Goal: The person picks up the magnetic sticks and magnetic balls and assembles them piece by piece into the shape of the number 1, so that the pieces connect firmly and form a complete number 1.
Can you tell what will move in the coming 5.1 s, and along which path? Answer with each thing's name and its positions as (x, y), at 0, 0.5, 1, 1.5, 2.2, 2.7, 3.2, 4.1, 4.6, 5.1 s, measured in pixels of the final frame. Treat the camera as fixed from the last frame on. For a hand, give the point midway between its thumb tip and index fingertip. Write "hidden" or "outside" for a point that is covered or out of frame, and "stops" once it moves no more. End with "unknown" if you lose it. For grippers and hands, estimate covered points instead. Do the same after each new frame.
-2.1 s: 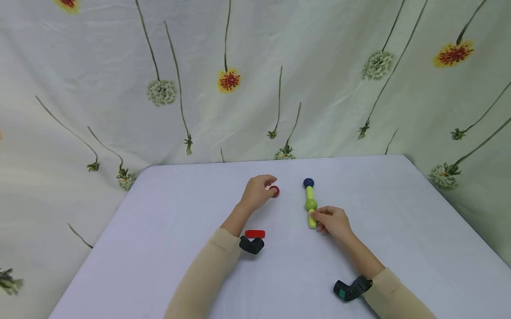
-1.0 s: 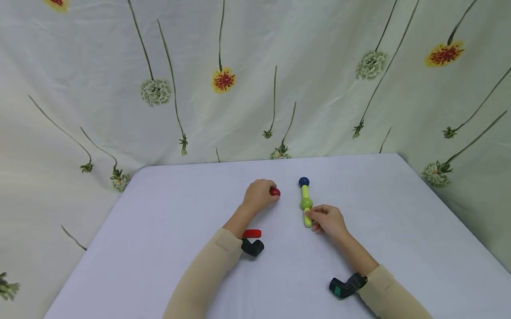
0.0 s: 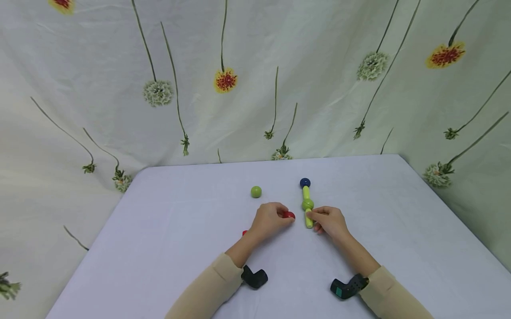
red magnetic ball: (290, 216) (297, 226) (302, 229) (304, 227) stops
left hand: (281, 215) (289, 225) (295, 229) (297, 228) stops
right hand: (299, 213) (299, 213) (296, 211) (296, 211) (297, 211) (301, 212) (300, 217) (299, 223) stops

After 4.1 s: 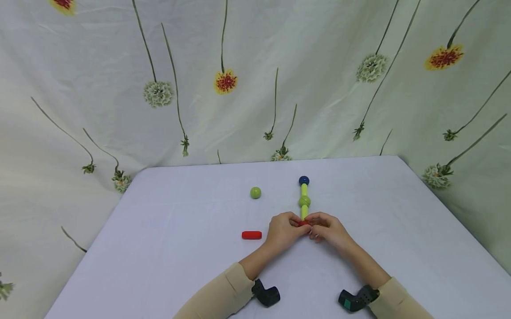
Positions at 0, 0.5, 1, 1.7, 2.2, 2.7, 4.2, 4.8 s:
red magnetic stick: (252, 235) (252, 235) (252, 235) (252, 235) (252, 235) (254, 235) (268, 233) (280, 237)
left hand: (296, 225) (296, 225) (295, 225) (280, 223) (257, 223) (247, 231) (260, 230) (271, 232)

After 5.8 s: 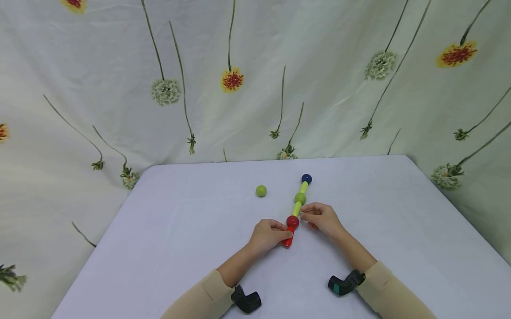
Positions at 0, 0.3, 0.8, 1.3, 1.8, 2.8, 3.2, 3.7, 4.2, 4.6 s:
red magnetic ball: (292, 222) (292, 221) (296, 222) (300, 221) stops
red magnetic stick: (289, 237) (289, 236) (294, 237) (298, 236) stops
left hand: (280, 232) (281, 233) (285, 233) (288, 232) (289, 231) (265, 206) (252, 191) (253, 189) (253, 190) (256, 195)
right hand: (290, 211) (290, 212) (292, 215) (296, 222) (295, 228) (292, 233) stops

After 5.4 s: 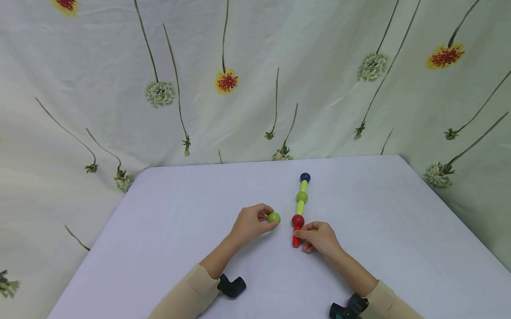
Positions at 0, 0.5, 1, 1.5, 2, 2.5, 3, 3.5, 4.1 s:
green magnetic ball: (274, 218) (281, 236) (285, 248) (291, 257) (294, 255) stops
left hand: (266, 219) (273, 235) (277, 248) (284, 257) (287, 256) (289, 254) (288, 252) (287, 251) (278, 239)
right hand: (287, 233) (287, 232) (287, 233) (287, 233) (287, 232) (287, 232) (287, 232) (287, 232) (298, 226)

